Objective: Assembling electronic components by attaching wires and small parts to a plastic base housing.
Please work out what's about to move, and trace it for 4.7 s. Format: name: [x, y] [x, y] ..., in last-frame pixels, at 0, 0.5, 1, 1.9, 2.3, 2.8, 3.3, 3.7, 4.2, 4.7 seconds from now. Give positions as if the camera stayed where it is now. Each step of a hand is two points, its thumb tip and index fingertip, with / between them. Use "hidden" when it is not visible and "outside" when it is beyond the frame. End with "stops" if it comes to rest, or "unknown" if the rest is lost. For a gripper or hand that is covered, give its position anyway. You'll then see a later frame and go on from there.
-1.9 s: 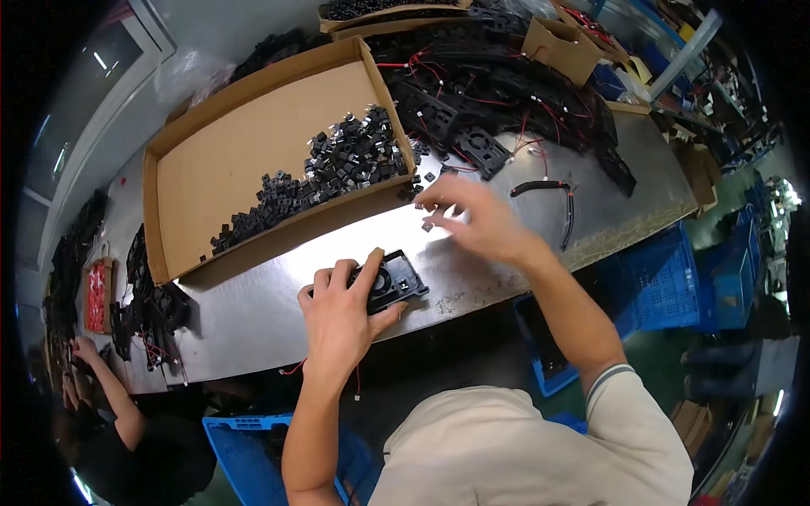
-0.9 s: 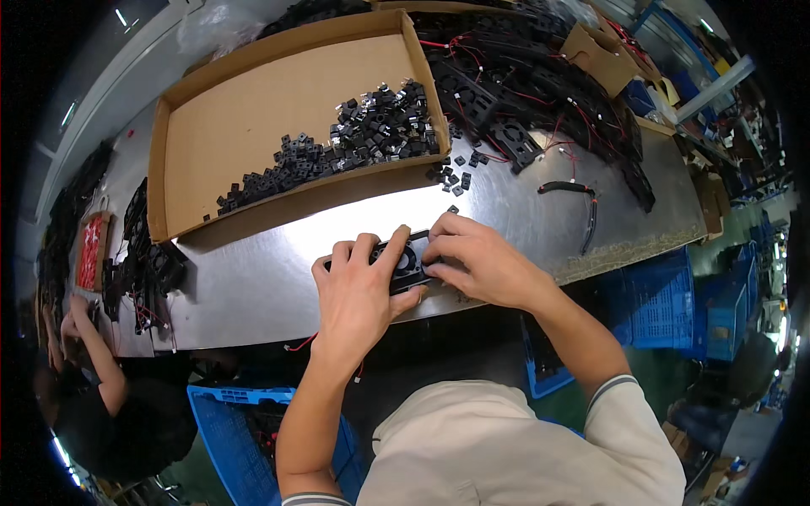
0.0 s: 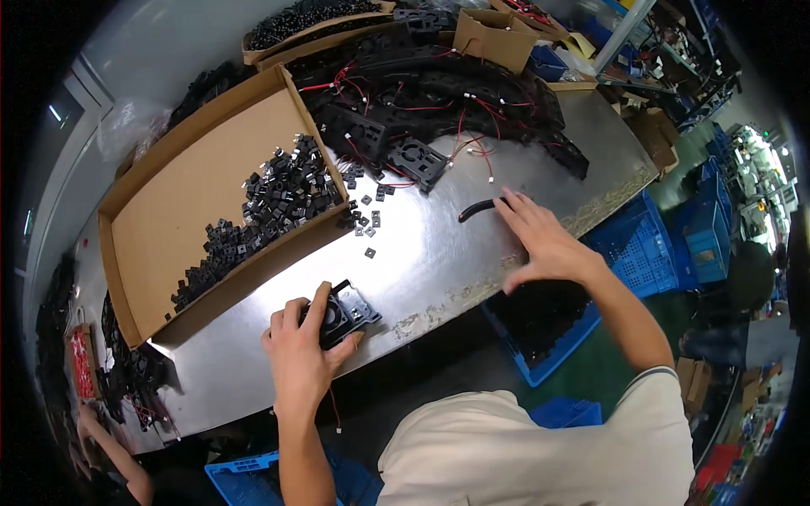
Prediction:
black plastic housing with red wires: [332, 319] [342, 319] [346, 327] [344, 318] [346, 316] [341, 318] [341, 316] [343, 318] [341, 314] [349, 297]
black-handled cutting pliers: [496, 206] [510, 276] [310, 319] [362, 302] [370, 303] [375, 305] [374, 306] [374, 312] [369, 309] [362, 358]
left hand: [353, 339]/[327, 289] [363, 339]/[333, 290] [369, 341]/[345, 302] [363, 336]/[339, 309] [362, 340]/[337, 287] [363, 335]/[336, 286] [364, 337]/[335, 288] [363, 338]/[335, 288] [361, 336]/[335, 284] [351, 330]/[370, 279]
right hand: [505, 272]/[503, 198] [483, 314]/[480, 253] [310, 361]/[297, 313] [381, 251]/[349, 294] [386, 270]/[349, 287] [404, 259]/[356, 273] [402, 262]/[357, 272] [392, 274]/[353, 278] [376, 281]/[350, 292] [355, 393]/[351, 389]

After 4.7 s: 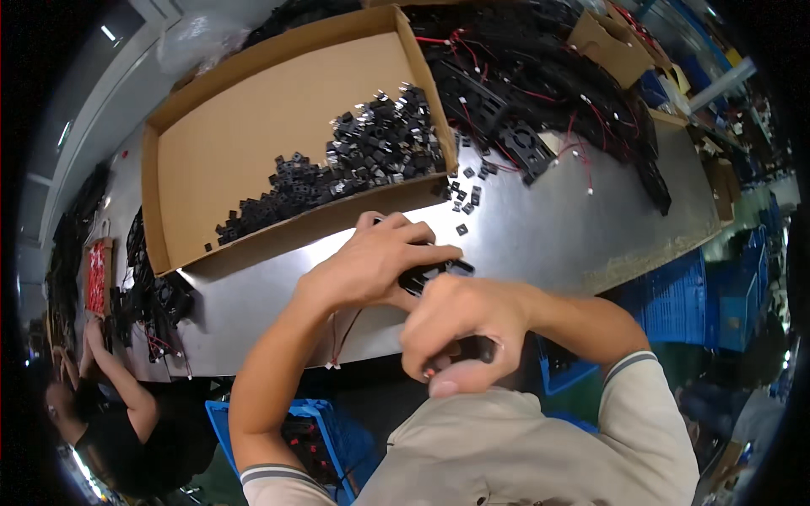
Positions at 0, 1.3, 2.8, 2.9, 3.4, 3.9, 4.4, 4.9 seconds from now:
black plastic housing with red wires: [421, 268] [417, 295] [407, 289] stops
black-handled cutting pliers: [458, 350] [466, 283] [464, 255] [466, 253] [502, 294] [503, 253] [500, 251] [498, 302]
left hand: [415, 302]/[449, 255] [432, 314]/[416, 254] [422, 310]/[411, 254] stops
right hand: [434, 384]/[429, 378] [453, 254]/[420, 252] [451, 230]/[416, 225] [451, 227]/[418, 228] [537, 305]/[478, 291] [556, 224]/[486, 222] [561, 212]/[497, 216] [521, 317]/[481, 272]

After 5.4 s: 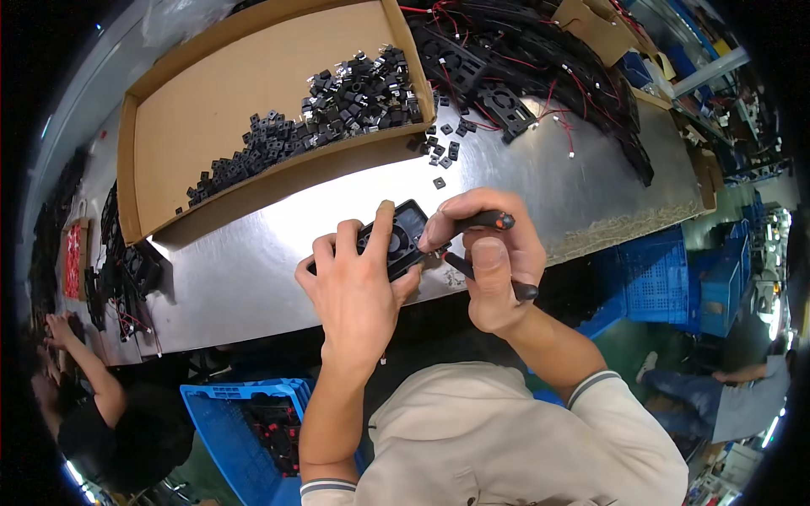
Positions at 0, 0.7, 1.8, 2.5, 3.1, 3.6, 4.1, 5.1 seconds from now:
black plastic housing with red wires: [382, 243] [389, 239] [131, 283] [101, 208] stops
black plastic housing with red wires: [453, 68] [453, 68] [453, 68] [460, 62] outside [332, 199] [385, 245] [336, 249]
black-handled cutting pliers: [471, 248] [455, 214] [544, 185] [555, 184] stops
left hand: [406, 271]/[386, 208] [407, 267]/[398, 203] [121, 317]/[104, 260] [478, 98]/[471, 60] outside [308, 272]/[270, 219] [391, 327]/[343, 280] [369, 296]/[340, 237]
right hand: [488, 250]/[450, 206] [463, 162]/[423, 174] [500, 217]/[503, 182] [489, 233]/[505, 182] [306, 365]/[291, 430] [348, 309]/[316, 351] [404, 235]/[389, 216] [394, 261]/[378, 235]

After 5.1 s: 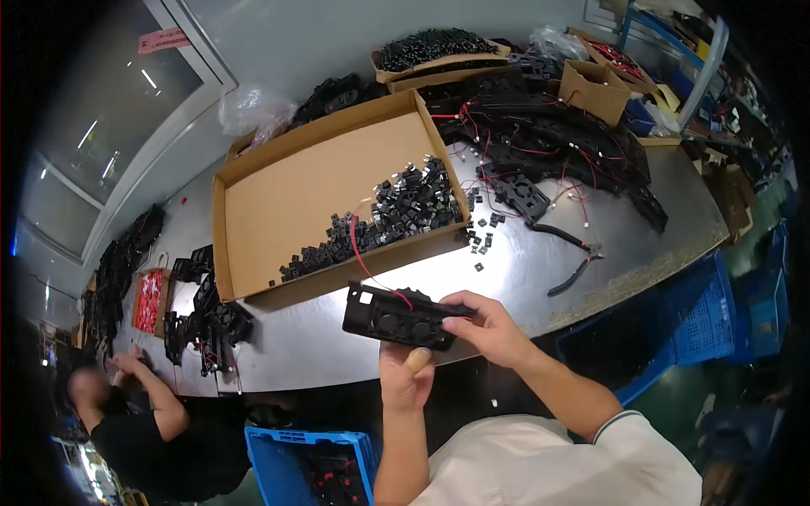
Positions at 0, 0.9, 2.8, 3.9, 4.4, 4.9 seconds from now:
black plastic housing with red wires: [402, 318] [411, 331] [414, 360] [420, 354] [430, 324] [439, 329]
left hand: [426, 350]/[405, 310] [393, 319]/[385, 292] [426, 367]/[392, 312] [428, 372]/[404, 325] [451, 348]/[447, 316] [453, 358]/[451, 320]
right hand: [444, 326]/[433, 308] [446, 342]/[435, 303] [431, 195]/[429, 184] [444, 340]/[434, 325] [480, 316]/[467, 303] [437, 309]/[423, 287]

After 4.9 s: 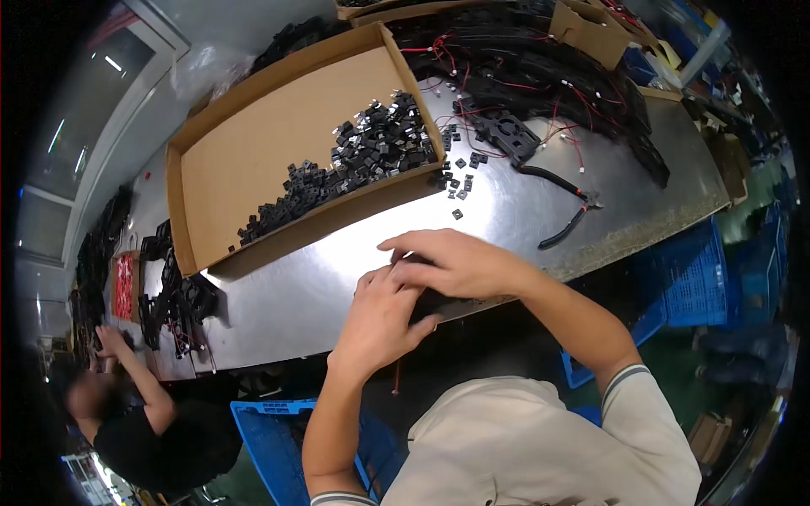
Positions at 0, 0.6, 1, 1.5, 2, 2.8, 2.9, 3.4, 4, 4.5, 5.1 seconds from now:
small square black metal clip: [457, 214] [457, 214] [457, 214] [457, 214] [457, 214] [457, 214] [457, 214] [459, 209] [444, 281] [441, 282] hidden
left hand: [430, 321]/[425, 277] [434, 310]/[423, 255] [431, 315]/[424, 259] [428, 315]/[423, 256] [432, 320]/[424, 263] [426, 312]/[421, 253] [426, 311]/[419, 254] stops
right hand: [406, 267]/[390, 241] [456, 279]/[456, 270] [459, 274]/[458, 266] [455, 286]/[454, 274] [454, 288]/[453, 278] [451, 282]/[450, 270] [451, 278]/[450, 266] [455, 218]/[460, 206] [450, 288]/[446, 272] [448, 287]/[443, 273] [442, 274]/[437, 263]

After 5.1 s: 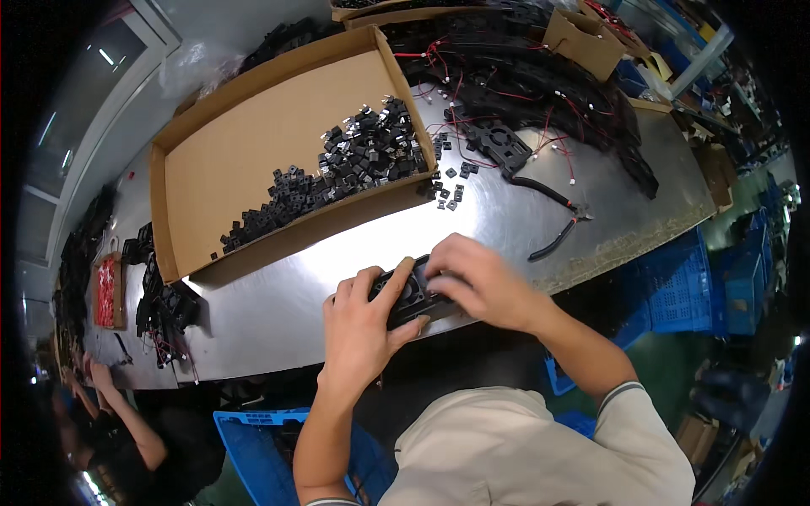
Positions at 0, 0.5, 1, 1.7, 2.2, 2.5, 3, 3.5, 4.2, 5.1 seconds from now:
black plastic housing with red wires: [405, 292] [407, 279] [400, 291] [407, 292] [407, 289] [410, 290] [401, 292] [406, 291] [404, 292] [395, 275]
black-handled cutting pliers: [558, 216] [558, 216] [558, 216] [558, 216] [567, 225] [501, 245] [455, 276] [463, 268] [463, 278] [434, 301]
left hand: [408, 322]/[404, 262] [412, 325]/[398, 271] [415, 318]/[405, 260] [416, 321]/[406, 263] [417, 320]/[408, 260] [419, 318]/[409, 260] [420, 317]/[403, 273] [419, 319]/[408, 262] [422, 319]/[406, 263] [405, 311]/[432, 256]
right hand: [434, 285]/[429, 274] [321, 332]/[310, 320] [435, 299]/[430, 287] [453, 332]/[443, 281] [543, 247]/[545, 200] [589, 193]/[475, 222] [511, 255]/[423, 272] [539, 257]/[434, 247] [539, 265]/[433, 242] [462, 305]/[415, 321]

